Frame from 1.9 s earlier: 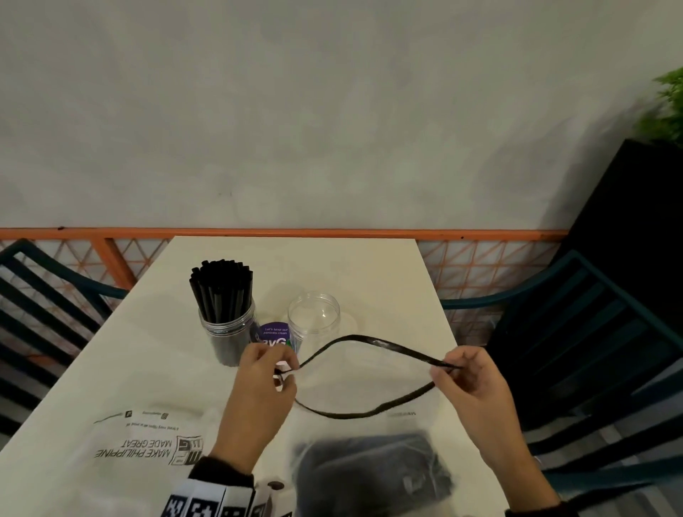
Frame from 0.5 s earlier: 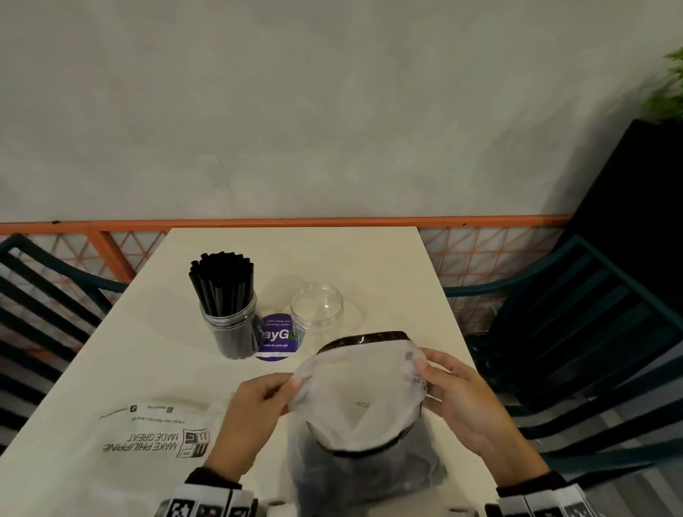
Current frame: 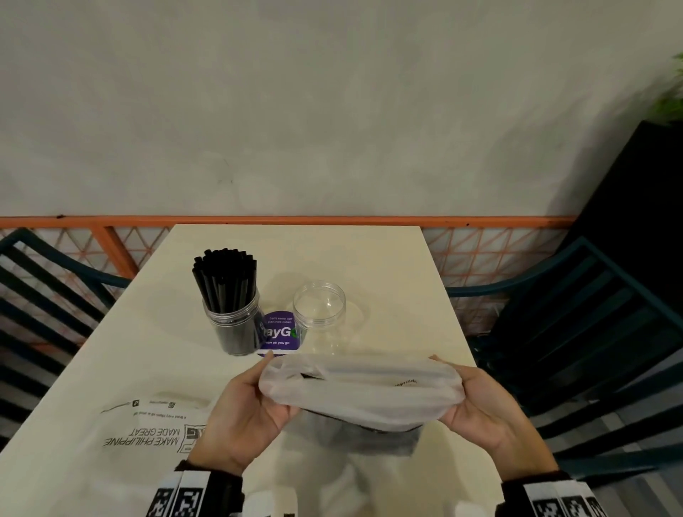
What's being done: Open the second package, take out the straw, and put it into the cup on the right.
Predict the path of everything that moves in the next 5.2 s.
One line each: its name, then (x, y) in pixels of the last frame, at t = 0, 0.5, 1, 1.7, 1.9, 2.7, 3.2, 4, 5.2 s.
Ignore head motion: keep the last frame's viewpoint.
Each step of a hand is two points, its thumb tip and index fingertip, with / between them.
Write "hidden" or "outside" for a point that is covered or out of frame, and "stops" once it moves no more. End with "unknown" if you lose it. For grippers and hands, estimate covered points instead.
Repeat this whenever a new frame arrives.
frosted plastic zip bag: (361, 397) (344, 382) (357, 392) (343, 401) (345, 402) (355, 407) (357, 399) (364, 411) (375, 426)
bundle of thin black straws: (352, 432) (344, 418) (353, 432) (345, 434) (347, 442) (350, 436) (357, 394) (366, 418) (386, 418)
left hand: (281, 366)/(307, 358) (265, 362)/(266, 358) (278, 390)/(288, 376) (282, 385)/(259, 387) (295, 380)/(297, 381) (286, 361)/(311, 366) (300, 400)/(290, 399) (295, 400)/(300, 399) (310, 437)/(295, 430)
right hand: (437, 365)/(416, 357) (428, 350)/(434, 344) (437, 379)/(409, 357) (423, 378)/(420, 377) (404, 376)/(405, 373) (417, 396)/(421, 367) (418, 383)/(419, 377) (440, 393)/(418, 381) (442, 405)/(424, 408)

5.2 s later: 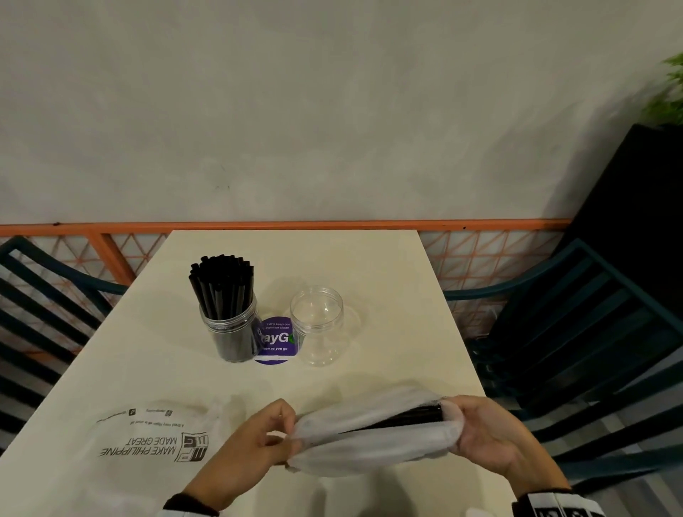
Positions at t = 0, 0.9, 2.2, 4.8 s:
frosted plastic zip bag: (374, 432) (358, 435) (347, 417) (374, 413)
bundle of thin black straws: (384, 424) (366, 428) (344, 402) (383, 410)
left hand: (308, 444)/(292, 437) (304, 438)/(288, 400) (324, 393)/(343, 378) (324, 375)/(325, 378)
right hand: (441, 410)/(423, 413) (419, 418)/(405, 422) (345, 403)/(335, 391) (391, 405)/(379, 387)

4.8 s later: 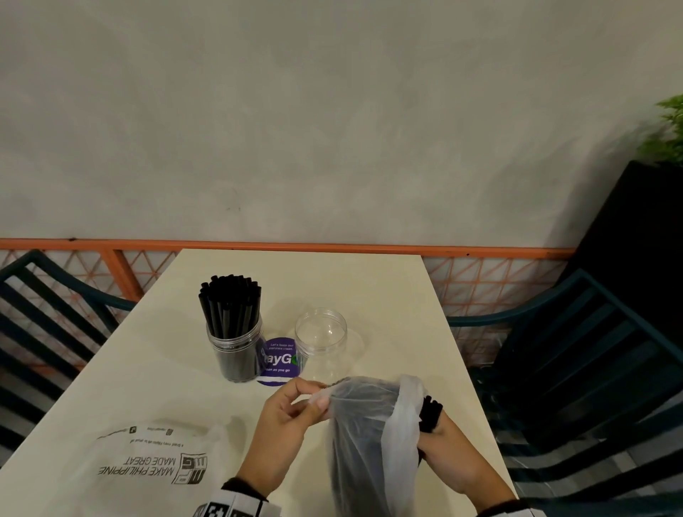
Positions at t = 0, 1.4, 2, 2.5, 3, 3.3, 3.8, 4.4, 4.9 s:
frosted plastic zip bag: (376, 439) (358, 429) (350, 437) (339, 442) (331, 442) (330, 449) (354, 448) (355, 442) (352, 436)
bundle of thin black straws: (384, 437) (401, 427) (390, 422) (372, 417) (368, 426) (368, 432) (373, 417) (360, 392) (349, 378)
left hand: (327, 398)/(328, 401) (321, 400)/(327, 387) (327, 400)/(337, 401) (328, 378)/(333, 391) (315, 374)/(320, 381) (309, 380)/(316, 373) (341, 447)/(326, 378) (323, 409)/(300, 383) (327, 419)/(314, 419)
right hand: (393, 432)/(381, 413) (387, 423)/(391, 403) (368, 439)/(381, 386) (348, 452)/(368, 381) (344, 482)/(349, 412) (344, 482)/(358, 398) (358, 466)/(360, 417) (388, 445)/(375, 415) (359, 438)/(381, 417)

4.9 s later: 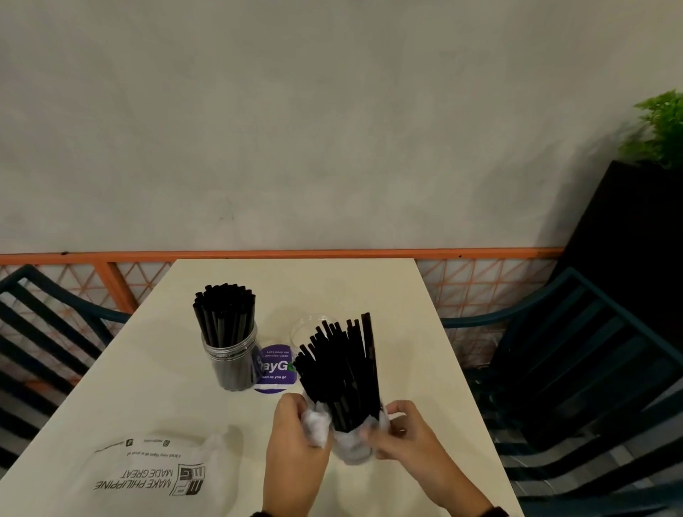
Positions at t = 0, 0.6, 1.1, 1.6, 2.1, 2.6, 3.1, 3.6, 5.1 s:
frosted plastic zip bag: (348, 439) (360, 443) (363, 443) (368, 459) (367, 444) (379, 420) (380, 260) (350, 259) (270, 260)
bundle of thin black straws: (344, 382) (355, 381) (351, 390) (368, 408) (352, 412) (368, 401) (347, 299) (335, 311) (321, 335)
left hand: (323, 424)/(309, 424) (364, 447)/(364, 447) (374, 480)/(393, 458) (387, 393)/(374, 344) (359, 385)/(365, 382) (362, 367)/(375, 370) (346, 334)/(305, 279) (334, 330)/(314, 321) (217, 272)/(207, 278)
right hand: (355, 441)/(377, 420) (372, 426)/(380, 435) (375, 438)/(382, 409) (365, 460)/(372, 424) (371, 446)/(366, 417) (350, 379)/(345, 387) (363, 291)/(363, 273) (337, 294)/(329, 287) (333, 286)/(337, 283)

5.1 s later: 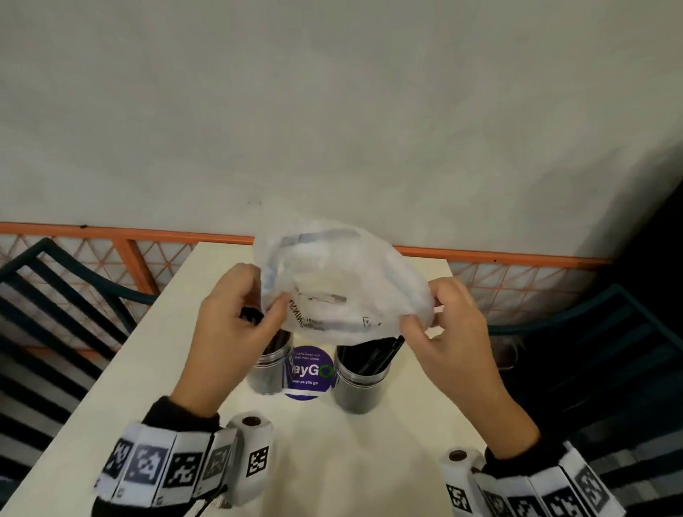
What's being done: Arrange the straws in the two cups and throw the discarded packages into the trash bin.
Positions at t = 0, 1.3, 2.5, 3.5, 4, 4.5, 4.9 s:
frosted plastic zip bag: (341, 282) outside (134, 485) (188, 494) (192, 454) stops
bundle of thin black straws: (365, 357) (365, 357) (365, 357) (365, 357) (365, 357) (365, 357) (361, 330)
left hand: (285, 297)/(269, 300) outside outside outside/(165, 504) outside/(158, 462) (356, 406)/(323, 326) (392, 356)/(356, 299)
right hand: (409, 316)/(418, 315) (401, 482)/(393, 456) (268, 480)/(249, 482) outside (218, 496)/(216, 484) (383, 409)/(413, 354) (344, 350)/(367, 299)

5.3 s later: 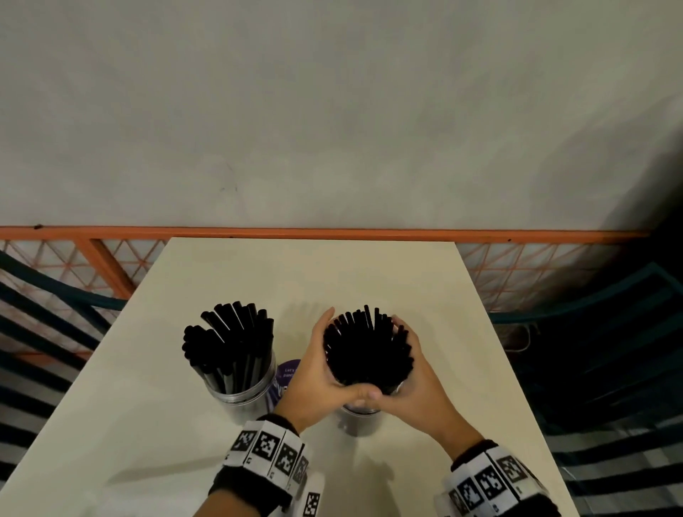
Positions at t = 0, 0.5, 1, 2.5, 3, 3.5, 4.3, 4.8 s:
left hand: (386, 393)/(339, 305) (392, 372)/(363, 317) (372, 395)/(332, 304) (263, 397)/(233, 338) (232, 397)/(207, 300) (225, 413)/(192, 313) (251, 374)/(228, 314) (107, 481)/(111, 408)
right hand: (352, 402)/(386, 316) (341, 372)/(356, 323) (354, 397)/(391, 310) (335, 473)/(353, 467) (199, 398)/(270, 309) (203, 407)/(265, 308) (202, 381)/(218, 320) (230, 497)/(266, 452)

